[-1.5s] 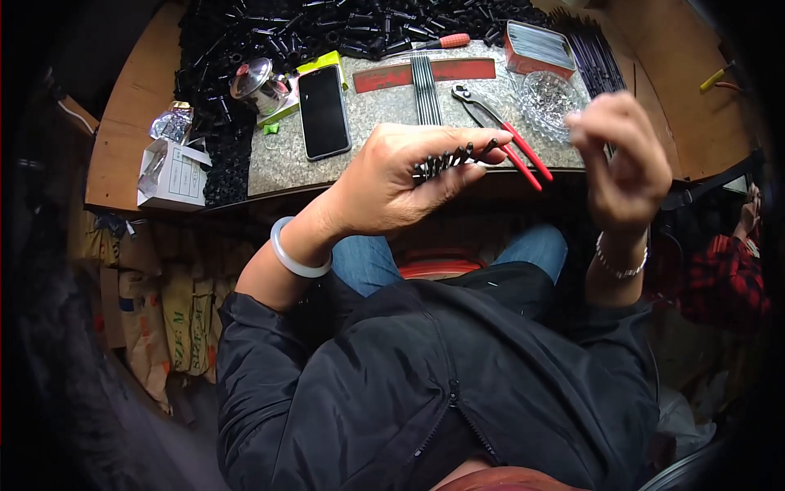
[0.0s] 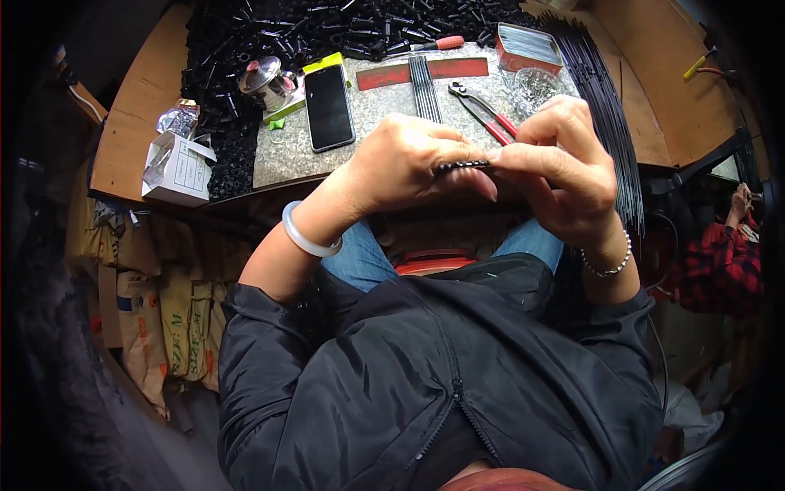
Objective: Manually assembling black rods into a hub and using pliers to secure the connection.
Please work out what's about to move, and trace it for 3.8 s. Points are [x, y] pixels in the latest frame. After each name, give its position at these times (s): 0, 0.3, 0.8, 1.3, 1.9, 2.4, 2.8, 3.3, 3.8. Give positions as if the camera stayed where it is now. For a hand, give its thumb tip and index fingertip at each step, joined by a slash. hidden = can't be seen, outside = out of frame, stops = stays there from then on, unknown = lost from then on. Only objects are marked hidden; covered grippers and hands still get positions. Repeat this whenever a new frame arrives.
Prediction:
bundle of thin black rods: [442, 153] [439, 155] [437, 129] [543, 215] [503, 205] [465, 197] [467, 296] [471, 268] [477, 262]
thin metal wire: [481, 163] [444, 166] hidden hidden hidden hidden [484, 181] [472, 169] [478, 165]
left hand: [480, 182]/[477, 156] [487, 185]/[485, 158] [427, 154]/[449, 106] [465, 204]/[466, 205] [464, 230]/[437, 151] [482, 105]/[494, 83] [430, 79]/[429, 63] [379, 32]/[391, 28] [403, 15]/[406, 6]
right hand: [507, 166]/[503, 148] [485, 184]/[478, 161] [429, 182]/[442, 171] [682, 207]/[645, 189] [408, 207]/[409, 180] [446, 234]/[430, 217] [485, 194]/[459, 211] [471, 180]/[451, 198] [479, 174]/[457, 192]

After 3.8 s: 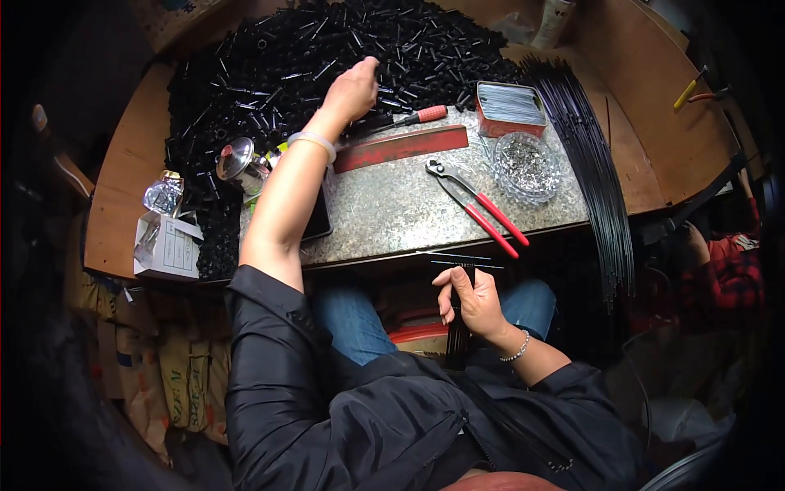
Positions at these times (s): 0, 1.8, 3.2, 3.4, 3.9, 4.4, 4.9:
bundle of thin black rods: [457, 354] [446, 401] [441, 396] stops
slim black plastic hub: hidden [394, 302] [418, 285] [421, 287] [420, 294] stops
wide black plastic hub: hidden [376, 304] [381, 284] [381, 288] [382, 292] [382, 294] [370, 309]
thin metal wire: [456, 255] [457, 304] [446, 295] stops
left hand: [376, 83]/[378, 71] [401, 307]/[429, 287] [407, 284]/[426, 265] [409, 287]/[426, 261] [412, 290]/[428, 286] [418, 295]/[431, 289] [395, 307]/[423, 281]
right hand: [457, 267]/[437, 284] [449, 337]/[442, 329] [439, 329]/[425, 320] [439, 329]/[421, 315] [438, 329]/[425, 324] [437, 328]/[427, 324] [432, 329]/[420, 317]

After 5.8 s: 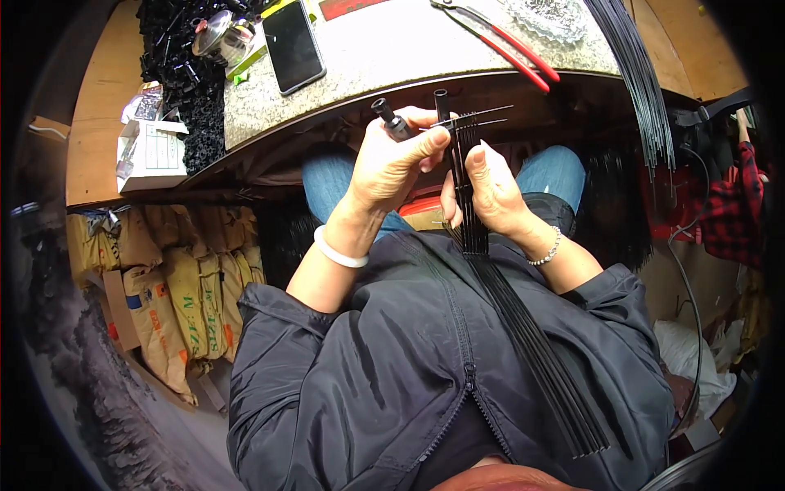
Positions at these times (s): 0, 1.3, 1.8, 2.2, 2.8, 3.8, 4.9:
slim black plastic hub: [443, 110] [448, 108] [451, 107] [445, 118] [449, 137] [452, 141] hidden
wide black plastic hub: [394, 123] [385, 154] [380, 147] [396, 68] [435, 80] [436, 84] [459, 92]
thin metal wire: [473, 114] [463, 106] [463, 107] [452, 119] [454, 118] [465, 113] hidden
left hand: [443, 133]/[449, 114] [432, 133]/[423, 120] [423, 132]/[408, 121] [392, 62]/[423, 56] [433, 85]/[448, 76] [444, 98]/[451, 100] [458, 143]/[464, 101]
right hand: [477, 143]/[440, 161] [473, 128]/[452, 183] [475, 130]/[454, 183] [467, 138]/[449, 188] [468, 137]/[447, 188] [472, 139]/[450, 189] [484, 139]/[463, 190]

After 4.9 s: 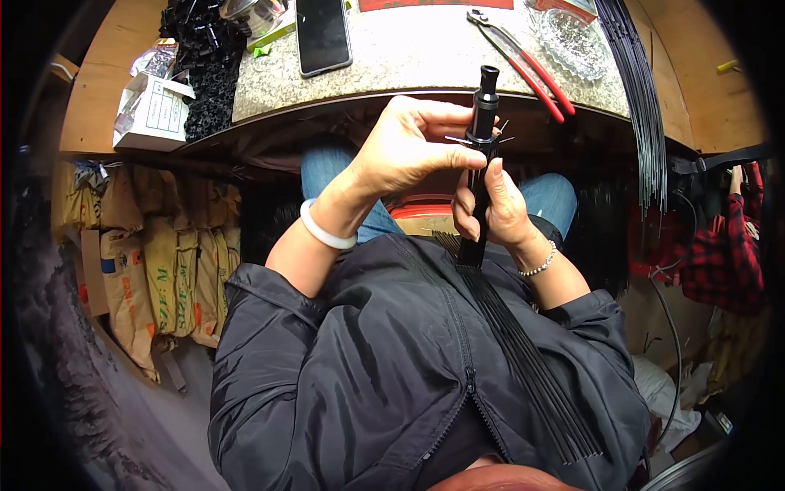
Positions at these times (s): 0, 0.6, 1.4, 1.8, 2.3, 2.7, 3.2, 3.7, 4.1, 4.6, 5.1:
bundle of thin black rods: [470, 263] [467, 192] [452, 130] [452, 140] [455, 141] [452, 145] [448, 151] [447, 155] [447, 156] [443, 149] [441, 147]
wide black plastic hub: [485, 110] [484, 78] [488, 58] [470, 55] [465, 54] [456, 55] [449, 53] [441, 57] [440, 63] stops
left hand: [477, 159]/[488, 120] [450, 115]/[482, 113] [500, 114]/[479, 72] [463, 99]/[460, 78] [463, 98]/[460, 74] [455, 98]/[453, 76] [459, 101]/[437, 66] [464, 106]/[444, 72] [456, 109]/[448, 78] [438, 121]/[439, 78] [432, 107]/[459, 81]
right hand: [500, 159]/[469, 204] [496, 137]/[454, 186] [484, 124]/[452, 140] [472, 128]/[462, 113] [472, 120]/[462, 112] [465, 106]/[450, 112] [463, 119]/[456, 107] [459, 115]/[455, 107] [460, 122]/[461, 111] [461, 112]/[445, 107] [458, 111]/[440, 106]

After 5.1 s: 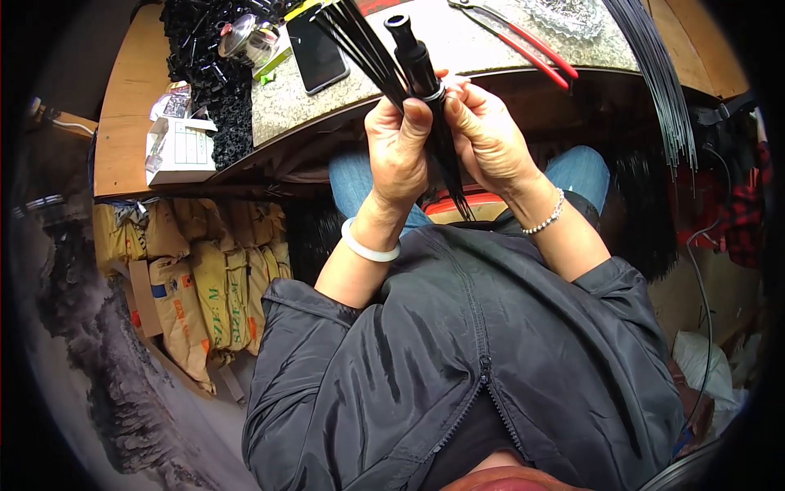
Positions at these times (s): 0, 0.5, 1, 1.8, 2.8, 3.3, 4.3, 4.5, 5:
bundle of thin black rods: [437, 135] [393, 103] [392, 114] [355, 117] [372, 95] [372, 108] [393, 108] [401, 108] [419, 102]
wide black plastic hub: [413, 60] [379, 52] [389, 63] [317, 69] [355, 42] [358, 54] [386, 60] [412, 63] [418, 49]
red-handled pliers: [515, 37] [515, 37] [515, 37] [505, 31] [491, 90] [485, 125] [497, 132] [506, 125] [488, 23]
left hand: [413, 99]/[440, 68] [453, 82]/[456, 65] [453, 92]/[467, 85] [404, 74]/[416, 51] [409, 64]/[413, 42] [424, 80]/[428, 54] [438, 86]/[447, 63] [428, 85]/[437, 58] [471, 91]/[480, 77]
right hand: [447, 97]/[432, 96] [415, 177]/[423, 135] [431, 126]/[447, 94] [525, 59]/[540, 54] [548, 152]/[566, 124] [540, 199]/[520, 140] [530, 176]/[532, 169] [538, 156]/[559, 144] [445, 108]/[445, 76]

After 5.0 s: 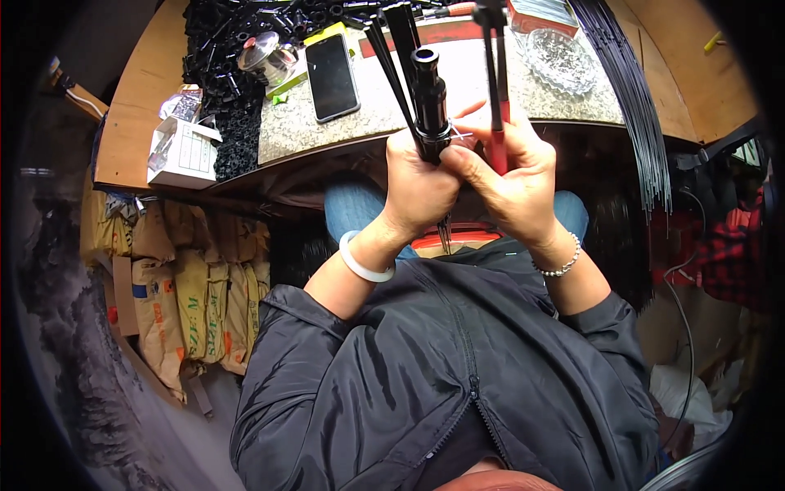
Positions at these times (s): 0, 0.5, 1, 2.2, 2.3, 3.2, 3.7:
bundle of thin black rods: [424, 147] [432, 159] [389, 148] [400, 158] [402, 158] [407, 157] [385, 150]
wide black plastic hub: [429, 98] [440, 107] [383, 90] [409, 114] [409, 113] [413, 108] [377, 104]
red-handled pliers: [495, 86] [510, 97] [535, 115] [498, 224] [498, 225] [491, 182] [547, 78]
left hand: [471, 141]/[481, 129] [485, 149]/[492, 145] [435, 109]/[446, 102] [454, 131]/[465, 121] [455, 130]/[467, 119] [456, 129]/[463, 119] [438, 122]/[445, 109]
right hand: [448, 156]/[451, 128] [460, 164]/[463, 144] [525, 181]/[531, 156] [534, 266]/[511, 230] [534, 294]/[502, 261] [519, 227]/[497, 183] [561, 104]/[566, 98]

